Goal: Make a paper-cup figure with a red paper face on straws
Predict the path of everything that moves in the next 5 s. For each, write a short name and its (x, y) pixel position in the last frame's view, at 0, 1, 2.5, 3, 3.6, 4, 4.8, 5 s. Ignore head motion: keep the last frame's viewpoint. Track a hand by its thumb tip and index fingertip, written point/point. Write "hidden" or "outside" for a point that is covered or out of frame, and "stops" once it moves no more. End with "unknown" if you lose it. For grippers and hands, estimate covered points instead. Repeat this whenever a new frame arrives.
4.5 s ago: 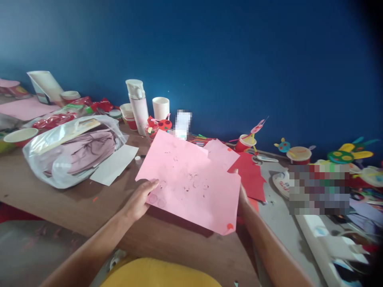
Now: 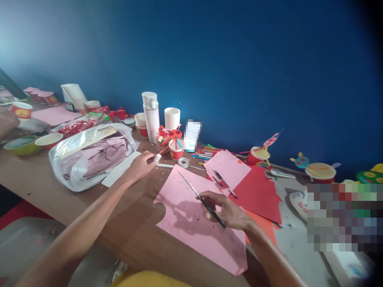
black-handled scissors: (202, 200) (194, 193) stops
left hand: (159, 162)/(159, 160) (174, 181)/(177, 177) (154, 160)/(157, 159) (159, 128)/(159, 129) (161, 130)/(159, 131) (161, 127)/(159, 126) (160, 130)/(160, 130) (164, 124)/(161, 126)
right hand: (205, 217)/(199, 205) (200, 202)/(198, 192) stops

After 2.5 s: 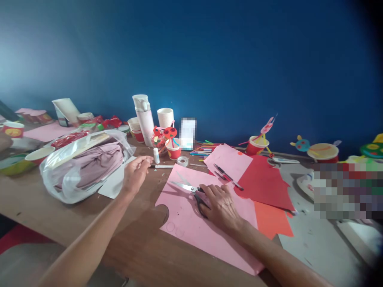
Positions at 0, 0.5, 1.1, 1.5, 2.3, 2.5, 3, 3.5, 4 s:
left hand: (150, 159)/(153, 159) (153, 128)/(153, 129) (155, 130)/(154, 132) (155, 127)/(153, 127) (154, 129)/(155, 130) (157, 123)/(155, 126) (151, 207)/(154, 201) (163, 233)/(167, 223) (165, 222)/(167, 214)

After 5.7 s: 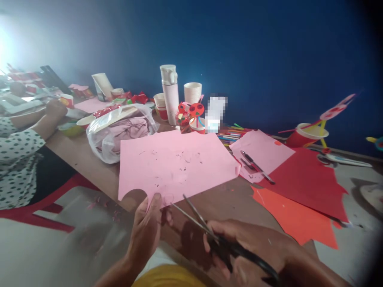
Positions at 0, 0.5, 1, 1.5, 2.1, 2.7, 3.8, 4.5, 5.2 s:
large pink paper sheet: (177, 166) (165, 165) (178, 170) (184, 170) (177, 183) (176, 189) (186, 193) (188, 192) (195, 195)
black-handled scissors: (214, 237) (199, 225) (200, 224) (200, 226) (204, 233) (234, 248) (209, 242) (207, 241) (206, 238)
left hand: (160, 193)/(165, 209) (165, 200)/(169, 216) (171, 205)/(174, 220) (170, 205)/(171, 219) (166, 206)/(159, 225) (161, 211)/(151, 224) (167, 222)/(155, 244) (170, 224)/(150, 247) (177, 227)/(156, 240)
right hand: outside/(209, 259) (197, 255)/(195, 244) (195, 252)/(196, 239) (196, 252)/(198, 241) (204, 263)/(202, 246) outside/(238, 263) (217, 277)/(213, 257) (214, 279)/(213, 256) (210, 269)/(205, 252)

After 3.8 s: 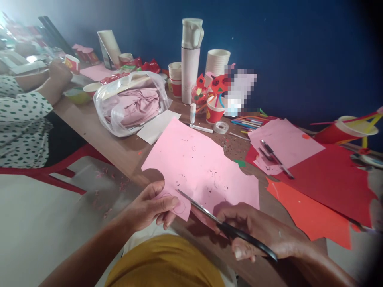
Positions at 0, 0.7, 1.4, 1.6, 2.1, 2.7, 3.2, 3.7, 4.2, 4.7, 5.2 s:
large pink paper sheet: (202, 175) (204, 174) (212, 179) (216, 179) (225, 183) stops
black-handled scissors: (221, 225) (219, 224) (217, 220) (217, 219) (220, 202) (236, 182) (233, 180) (275, 159) (259, 156) (269, 151) (264, 152)
small pink paper piece: hidden hidden hidden hidden (171, 190) hidden hidden (225, 156) (232, 161) (241, 152) (235, 158)
left hand: (180, 201)/(167, 220) (183, 203)/(162, 222) (190, 207)/(168, 216) (193, 209)/(172, 221) (175, 186)/(183, 178) (189, 189)/(209, 189) (193, 179)/(213, 179) (232, 148)/(239, 141) (238, 148)/(245, 139) (245, 153)/(245, 144) (237, 162)/(233, 163)
right hand: (231, 260)/(224, 238) (227, 260)/(224, 238) (222, 250)/(215, 232) (221, 252)/(213, 230) (221, 226)/(210, 207) (240, 203)/(224, 190) (238, 198)/(222, 188) (264, 167)/(257, 158) (243, 167)/(249, 157) (252, 163)/(257, 153) (249, 162)/(254, 153)

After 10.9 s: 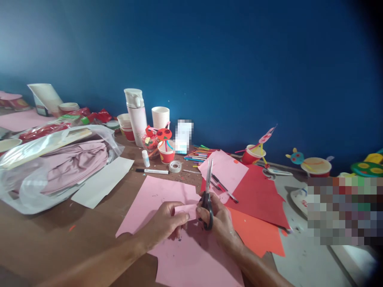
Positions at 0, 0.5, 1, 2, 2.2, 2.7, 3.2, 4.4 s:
black-handled scissors: (207, 194) (207, 193) (207, 194) (196, 209) (190, 213) (188, 213) stops
small pink paper piece: (186, 211) (187, 211) (186, 212) (175, 192) (174, 194) (175, 196) stops
left hand: (191, 214)/(188, 222) (188, 217)/(189, 224) (191, 215)/(190, 223) (181, 192)/(180, 199) (181, 192)/(181, 198) (184, 197)/(181, 203) (182, 194)/(179, 203) (182, 195)/(180, 204)
right hand: (199, 208)/(201, 195) (199, 209)/(201, 196) (198, 209)/(200, 196) (198, 224)/(191, 219) (190, 232)/(186, 225) (185, 237)/(184, 225) (186, 234)/(182, 223) (186, 233)/(181, 223)

